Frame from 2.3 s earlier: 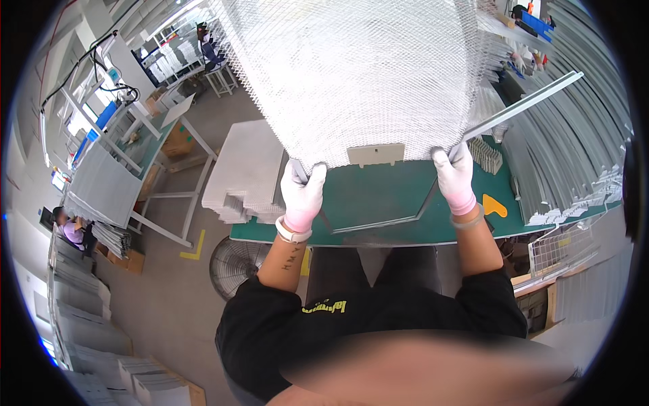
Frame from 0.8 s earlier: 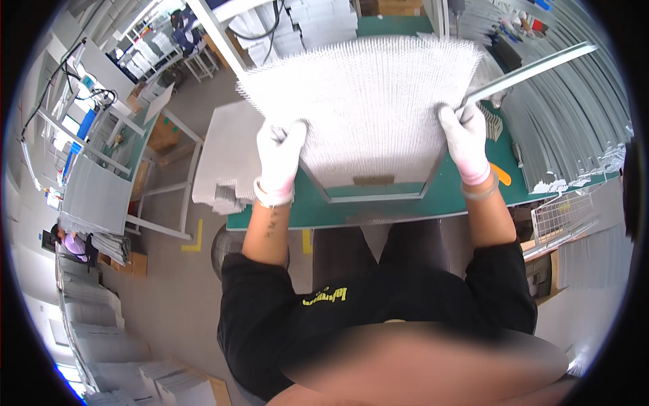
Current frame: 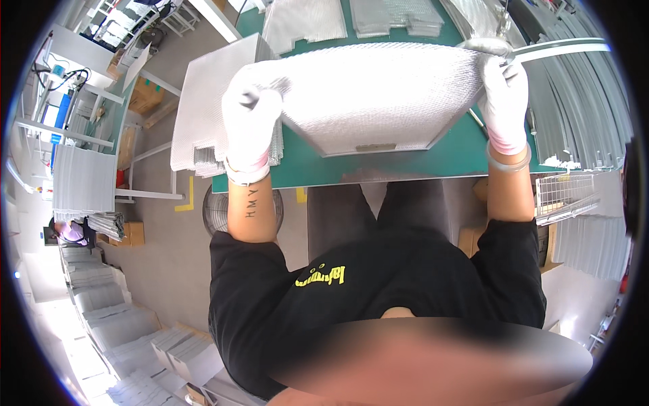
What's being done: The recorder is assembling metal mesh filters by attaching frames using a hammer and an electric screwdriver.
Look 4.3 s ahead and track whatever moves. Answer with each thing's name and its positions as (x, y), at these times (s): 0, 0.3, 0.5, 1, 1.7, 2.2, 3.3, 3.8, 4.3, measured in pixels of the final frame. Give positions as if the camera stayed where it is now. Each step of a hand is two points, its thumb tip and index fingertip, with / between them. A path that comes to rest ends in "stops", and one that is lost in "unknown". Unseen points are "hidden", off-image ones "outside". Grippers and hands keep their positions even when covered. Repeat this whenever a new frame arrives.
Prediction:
metal mesh filter panel with latch: (377, 101) (393, 153) (397, 211) (397, 216) (373, 103) (402, 204) (369, 96) (372, 99) (366, 92)
aluminium filter frame: (377, 110) (393, 151) (397, 211) (397, 216) (373, 106) (402, 204) (370, 100) (372, 102) (366, 96)
left hand: (277, 96)/(279, 81) (301, 182)/(324, 171) (339, 215)/(375, 188) (363, 167)/(360, 160) (254, 107)/(248, 95) (346, 210)/(356, 189) (341, 155)/(326, 137) (287, 90)/(290, 90) (281, 89)/(283, 89)
right hand: (479, 61)/(468, 51) (508, 137)/(491, 126) (501, 236)/(496, 222) (492, 258)/(492, 227) (482, 76)/(471, 63) (501, 218)/(496, 203) (476, 47)/(472, 58) (478, 59)/(473, 50) (460, 49)/(471, 7)

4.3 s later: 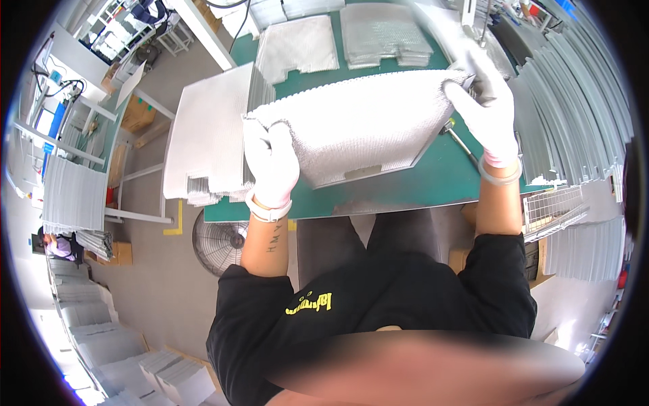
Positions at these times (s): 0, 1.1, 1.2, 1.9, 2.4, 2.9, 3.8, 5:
metal mesh filter panel with latch: (360, 130) (347, 142) (348, 138) (353, 138) (340, 120) (367, 107) stops
aluminium filter frame: (360, 134) (347, 142) (348, 138) (353, 138) (340, 120) (367, 107) stops
black-handled hammer: (463, 147) (463, 147) (463, 147) (463, 147) (478, 159) (572, 117) (496, 145) (474, 160)
hanging electric screwdriver: (485, 15) (485, 15) (485, 15) (485, 15) (485, 15) hidden hidden (504, 43)
left hand: (276, 124)/(277, 125) (296, 103)/(250, 93) (296, 101)/(257, 93) (267, 110)/(253, 90) (453, 117)/(487, 113) (471, 126)/(470, 80) (470, 120)/(467, 82) (473, 108)/(460, 105)
right hand: (452, 84)/(464, 41) (408, 99)/(358, 81) (407, 96)/(358, 78) (459, 81)/(448, 54) (480, 168)/(480, 157) (556, 166)/(561, 132) (503, 172)/(499, 145) unknown

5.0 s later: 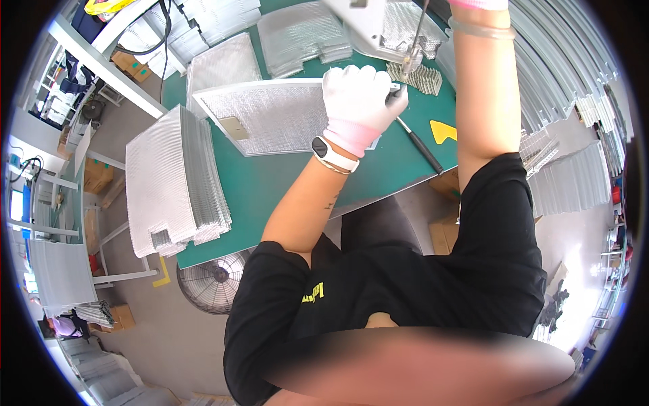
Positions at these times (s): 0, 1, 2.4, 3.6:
metal mesh filter panel with latch: (289, 120) (288, 118) (285, 139) (388, 231)
aluminium filter frame: (289, 120) (288, 118) (285, 139) (388, 231)
hanging electric screwdriver: (401, 15) (379, 17) (402, 33) (377, 119)
left hand: (398, 90)/(382, 91) (396, 96)/(393, 88) (391, 141)/(380, 141) (374, 216)/(366, 202)

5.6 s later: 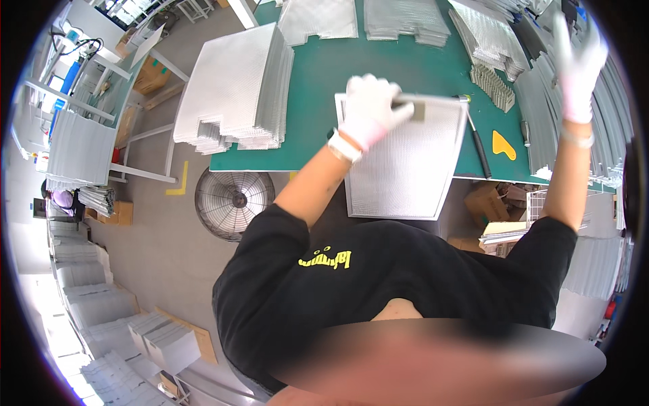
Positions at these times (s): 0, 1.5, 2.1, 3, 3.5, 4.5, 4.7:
metal mesh filter panel with latch: (399, 160) (388, 162) (390, 165) (381, 147) (385, 110) stops
aluminium filter frame: (399, 160) (388, 162) (390, 165) (381, 147) (385, 110) stops
black-handled hammer: (476, 134) (391, 103) (446, 113) (474, 118) (383, 141) (469, 186) (474, 154)
left hand: (408, 111)/(395, 99) (351, 220)/(357, 211) (346, 224)/(353, 212) (325, 194)/(331, 187) (340, 189)/(342, 180) (352, 165)/(355, 155) (386, 182)/(384, 165)

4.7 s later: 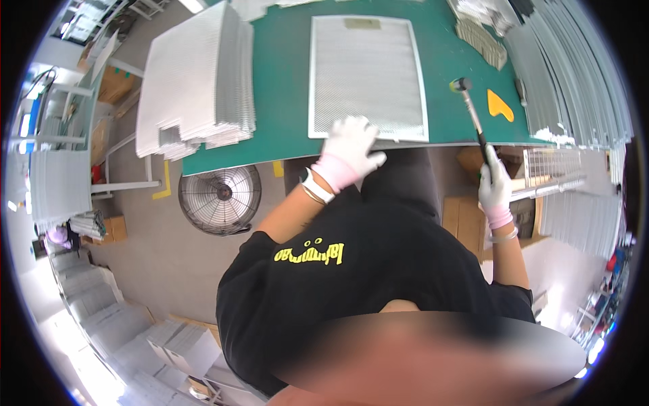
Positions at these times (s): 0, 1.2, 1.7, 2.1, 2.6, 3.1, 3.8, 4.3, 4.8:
black-handled hammer: (474, 118) (470, 74) stops
notched mesh sheet: (180, 76) (177, 65) (125, 62) (341, 35) (369, 82) stops
left hand: (379, 155)/(374, 136) (209, 103)/(189, 92) (98, 110)/(101, 100) (386, 136)/(357, 118) outside/(299, 1) (265, 3)/(253, 6) (256, 3)/(240, 9) outside outside

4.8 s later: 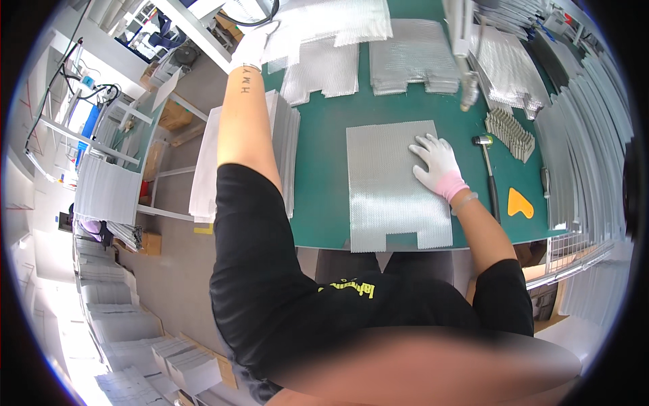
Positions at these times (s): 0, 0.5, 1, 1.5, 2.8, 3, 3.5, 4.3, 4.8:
notched mesh sheet: (324, 18) (393, 186) (396, 178) (392, 196) (394, 186) (394, 186) (395, 186) (400, 186) (400, 186)
notched mesh sheet: (324, 18) (400, 168) (400, 159) (348, 150) (237, 168) stops
left hand: (276, 22)/(279, 26) (350, 193)/(347, 180) (343, 197)/(338, 183) (353, 210)/(351, 188) (366, 217)/(350, 188) (366, 217)/(351, 189) (364, 217)/(351, 189) (368, 221)/(363, 193) (368, 220)/(363, 191)
right hand: (418, 166)/(414, 146) (459, 190)/(459, 171) (461, 192)/(470, 160) (426, 149)/(430, 120) (437, 218)/(451, 192) (436, 221)/(447, 196) (436, 221)/(445, 199) (441, 57)/(457, 52) (441, 66)/(447, 61)

